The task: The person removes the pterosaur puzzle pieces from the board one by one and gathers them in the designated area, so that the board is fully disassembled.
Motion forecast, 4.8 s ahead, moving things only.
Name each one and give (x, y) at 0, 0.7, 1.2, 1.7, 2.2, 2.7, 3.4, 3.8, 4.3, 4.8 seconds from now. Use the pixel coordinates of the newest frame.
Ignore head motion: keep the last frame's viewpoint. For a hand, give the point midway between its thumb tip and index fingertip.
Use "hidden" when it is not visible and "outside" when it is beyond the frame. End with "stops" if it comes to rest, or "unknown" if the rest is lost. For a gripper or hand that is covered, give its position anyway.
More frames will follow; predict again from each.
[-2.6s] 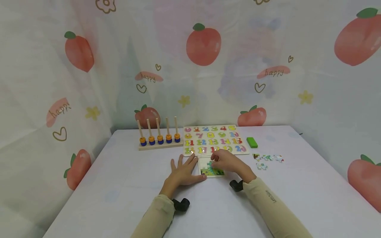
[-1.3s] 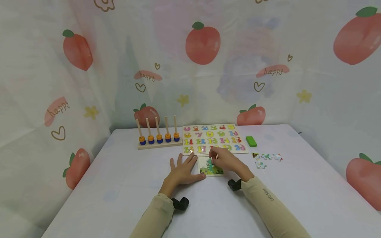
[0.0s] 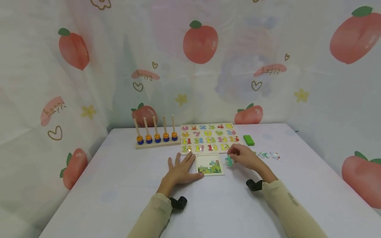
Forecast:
teal jigsaw piece: (229, 161) (249, 162) (259, 162) (269, 162) (270, 165) (269, 164) hidden hidden (269, 165) (269, 165)
right hand: (236, 155) (255, 156) (266, 156) (276, 157) (277, 159) (276, 158) (259, 153) (245, 155) (231, 159) (223, 163)

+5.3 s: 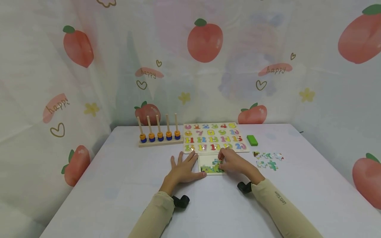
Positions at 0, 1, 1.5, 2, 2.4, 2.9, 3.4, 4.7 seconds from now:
white and teal jigsaw piece with red spot: (217, 163) (218, 162) (219, 160) (231, 158) (242, 156) (258, 153) (275, 156) hidden
right hand: (225, 163) (225, 161) (228, 159) (238, 157) (249, 154) (265, 150) (279, 153) unknown

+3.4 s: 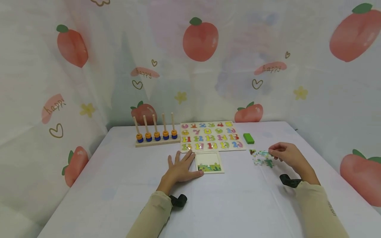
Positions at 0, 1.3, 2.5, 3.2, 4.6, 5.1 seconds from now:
white and teal jigsaw piece with red spot: (270, 154) hidden hidden (279, 162) stops

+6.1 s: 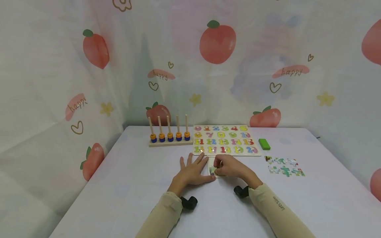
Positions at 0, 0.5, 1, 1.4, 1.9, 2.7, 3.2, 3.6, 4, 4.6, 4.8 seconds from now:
yellow-green jigsaw piece with dark corner: (213, 170) (213, 170) (218, 169) (229, 169) (244, 172) (268, 178) (278, 182) (280, 180) (279, 180) hidden hidden
right hand: (222, 170) (221, 166) (225, 164) (236, 165) (251, 169) (275, 174) (285, 177) (287, 176) (287, 174) (265, 166) (256, 165)

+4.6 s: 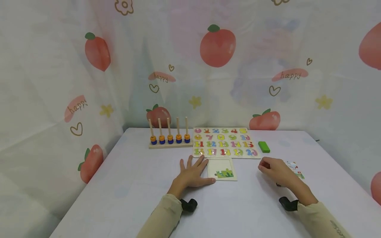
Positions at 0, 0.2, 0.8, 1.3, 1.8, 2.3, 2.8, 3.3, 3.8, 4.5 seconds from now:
green grass jigsaw piece: (221, 174) (221, 174) (221, 174) (221, 174) (221, 174) (220, 173) (220, 173) (223, 173) (229, 172) (245, 172)
right hand: (265, 168) (256, 168) (236, 167) (227, 172) (227, 175) (226, 173) (226, 171) (228, 168) (236, 168) (252, 168)

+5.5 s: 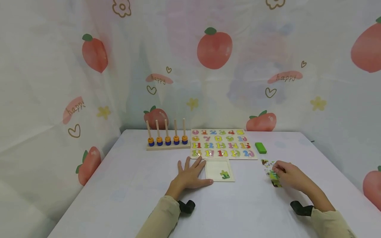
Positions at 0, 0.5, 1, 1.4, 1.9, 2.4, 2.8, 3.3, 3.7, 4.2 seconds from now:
green grass jigsaw piece: (274, 176) (288, 178) (290, 184) stops
right hand: (279, 171) (294, 173) (293, 178) (294, 178) (286, 172) (262, 166) (247, 167) (233, 168) (230, 172) (231, 175)

